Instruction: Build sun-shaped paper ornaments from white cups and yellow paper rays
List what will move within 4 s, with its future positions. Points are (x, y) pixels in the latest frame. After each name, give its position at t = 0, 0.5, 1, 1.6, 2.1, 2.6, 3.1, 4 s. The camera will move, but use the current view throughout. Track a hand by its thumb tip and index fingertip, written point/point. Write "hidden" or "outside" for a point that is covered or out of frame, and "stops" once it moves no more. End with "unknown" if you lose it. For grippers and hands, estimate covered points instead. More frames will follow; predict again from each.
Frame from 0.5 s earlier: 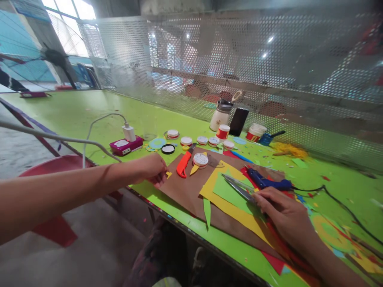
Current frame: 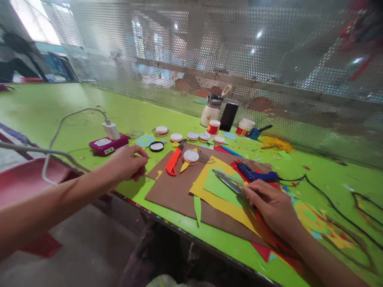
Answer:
small yellow paper piece: hidden hidden (279, 129) (263, 143) (250, 154) (240, 160) (239, 163) (243, 183)
left hand: (148, 165)/(149, 160) (234, 171)/(235, 169) (250, 170)/(246, 176) (236, 142)/(235, 145) (239, 157)/(252, 152) (243, 161)/(242, 157) (236, 161)/(237, 155) (234, 181)/(256, 179)
right hand: (245, 191)/(242, 195) (247, 180)/(242, 186) (289, 126)/(284, 137) (230, 119)/(238, 129) (247, 163)/(248, 165) (236, 168)/(234, 145) (239, 156)/(231, 174) (246, 187)/(244, 191)

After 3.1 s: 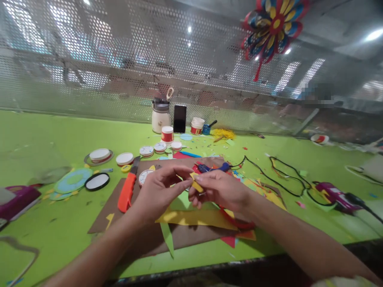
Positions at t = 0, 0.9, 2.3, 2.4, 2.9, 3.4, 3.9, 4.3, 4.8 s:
small yellow paper piece: (196, 183) (203, 207) (207, 170) (211, 166) hidden hidden hidden (207, 167) (204, 168)
grid-patterned cup bottom with yellow paper tabs: (145, 177) (145, 177) (181, 163) (186, 164) (194, 171) (195, 177) (199, 177) (201, 179) (204, 181)
left hand: (193, 182)/(193, 174) (195, 210)/(211, 205) (186, 175)/(177, 140) (189, 176)/(182, 141) (192, 181)/(190, 152) (194, 190)/(192, 160) (195, 180)/(195, 170) (196, 177)/(198, 173) (200, 179)/(196, 183)
right hand: (194, 179)/(192, 197) (206, 212)/(206, 214) (208, 172)/(202, 162) (212, 167)/(204, 156) (205, 171)/(203, 168) (202, 174)/(198, 174) (205, 178)/(201, 173) (208, 179)/(203, 174) (207, 174)/(203, 172)

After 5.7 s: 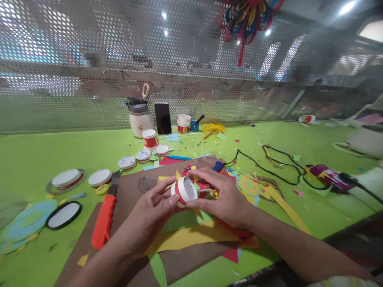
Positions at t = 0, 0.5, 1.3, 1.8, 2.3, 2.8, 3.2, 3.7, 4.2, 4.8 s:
small yellow paper piece: hidden hidden hidden hidden hidden hidden (188, 196) (183, 199) (180, 203) (187, 203)
grid-patterned cup bottom with yellow paper tabs: (186, 191) (186, 190) (187, 191) (186, 190) (182, 187) (181, 186) (179, 185) (180, 188) (181, 189) (173, 195)
left hand: (182, 194)/(182, 178) (180, 194)/(186, 178) (181, 194)/(182, 180) (185, 197)/(184, 179) (183, 196)/(179, 172) (176, 195)/(178, 176) (180, 196)/(175, 175) (168, 202)/(175, 178) (173, 199)/(173, 178) (166, 196)/(174, 178)
right hand: (186, 205)/(188, 175) (187, 204)/(188, 175) (188, 203)/(188, 175) (188, 203)/(187, 177) (201, 187)/(193, 190) (191, 201)/(183, 200) (189, 203)/(186, 174) (183, 206)/(181, 181) (180, 210)/(179, 180) (192, 200)/(189, 182)

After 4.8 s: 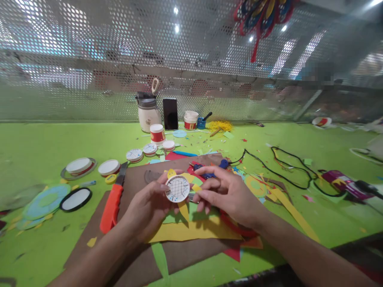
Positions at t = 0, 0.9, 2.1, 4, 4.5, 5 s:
small yellow paper piece: (191, 197) (199, 200) (210, 196) hidden hidden hidden
grid-patterned cup bottom with yellow paper tabs: (178, 189) (184, 209) (189, 209) (190, 197) stops
left hand: (171, 189)/(179, 173) (182, 218)/(195, 196) (184, 210)/(199, 197) unknown
right hand: (197, 194)/(194, 176) (202, 201)/(194, 196) (206, 201)/(195, 194) (206, 193)/(205, 200) stops

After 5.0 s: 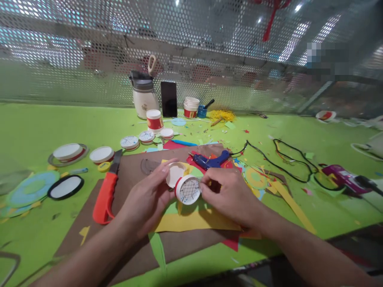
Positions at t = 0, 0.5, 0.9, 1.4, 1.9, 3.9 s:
grid-patterned cup bottom with yellow paper tabs: (188, 190) (187, 189) (187, 188) (216, 196) (219, 200) (171, 205)
plain white cup bottom with red stripe: (175, 175) (174, 174) (168, 173) (182, 183) (199, 192) hidden
left hand: (171, 165)/(179, 158) (175, 172)/(180, 160) (167, 164)/(172, 159) (182, 175)/(190, 171) (201, 183)/(205, 175) unknown
right hand: (205, 186)/(205, 193) (202, 185)/(203, 193) (200, 184)/(200, 189) (229, 193)/(231, 201) (231, 200)/(234, 207) (185, 196)/(185, 199)

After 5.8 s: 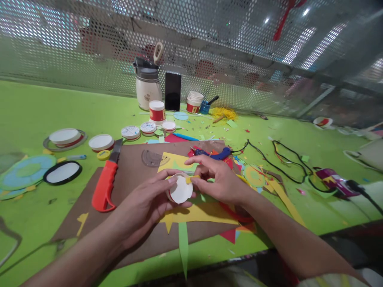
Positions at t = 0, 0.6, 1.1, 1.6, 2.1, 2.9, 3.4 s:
small yellow paper piece: (189, 180) (187, 182) (186, 184) (194, 181) (196, 175) (198, 176) hidden
left hand: (179, 179)/(187, 176) (178, 184)/(187, 175) (179, 184)/(190, 181) (179, 192)/(188, 180) (192, 212)/(191, 179) (183, 197)/(190, 181) (182, 189)/(190, 178)
right hand: (192, 182)/(185, 167) (192, 183)/(182, 172) (191, 185)/(180, 176) (193, 185)/(180, 173) (203, 175)/(195, 160) (200, 178)/(187, 164) (220, 163)/(208, 158)

